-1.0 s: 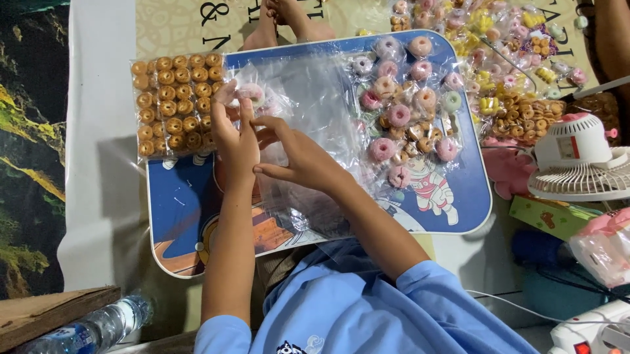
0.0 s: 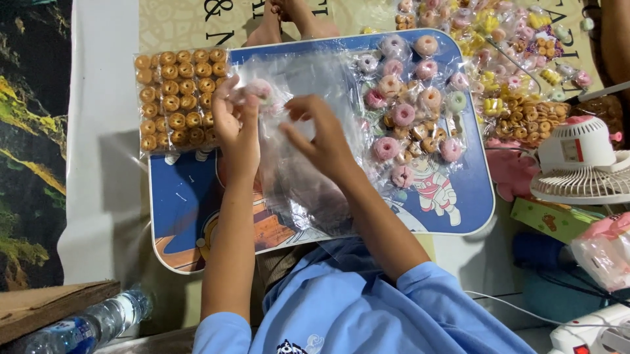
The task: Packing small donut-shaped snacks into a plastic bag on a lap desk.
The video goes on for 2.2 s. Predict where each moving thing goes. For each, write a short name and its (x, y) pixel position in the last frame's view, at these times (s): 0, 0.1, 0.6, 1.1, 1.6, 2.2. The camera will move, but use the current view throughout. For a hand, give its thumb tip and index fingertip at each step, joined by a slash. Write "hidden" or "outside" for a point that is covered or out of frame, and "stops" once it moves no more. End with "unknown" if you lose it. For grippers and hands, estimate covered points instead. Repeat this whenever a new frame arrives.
wrapped pink and green donut snack: (259, 92) (268, 97) (290, 94) (291, 97) (291, 98) (298, 102)
left hand: (255, 96)/(238, 77) (261, 97)/(245, 77) (284, 109)/(273, 93) (280, 107)/(278, 101) (276, 104)/(276, 107) (281, 110)/(281, 101)
right hand: (279, 126)/(285, 105) (291, 110)/(304, 82) (309, 99)/(308, 95) (312, 99)/(311, 99) (309, 101)/(309, 97) (297, 108)/(305, 94)

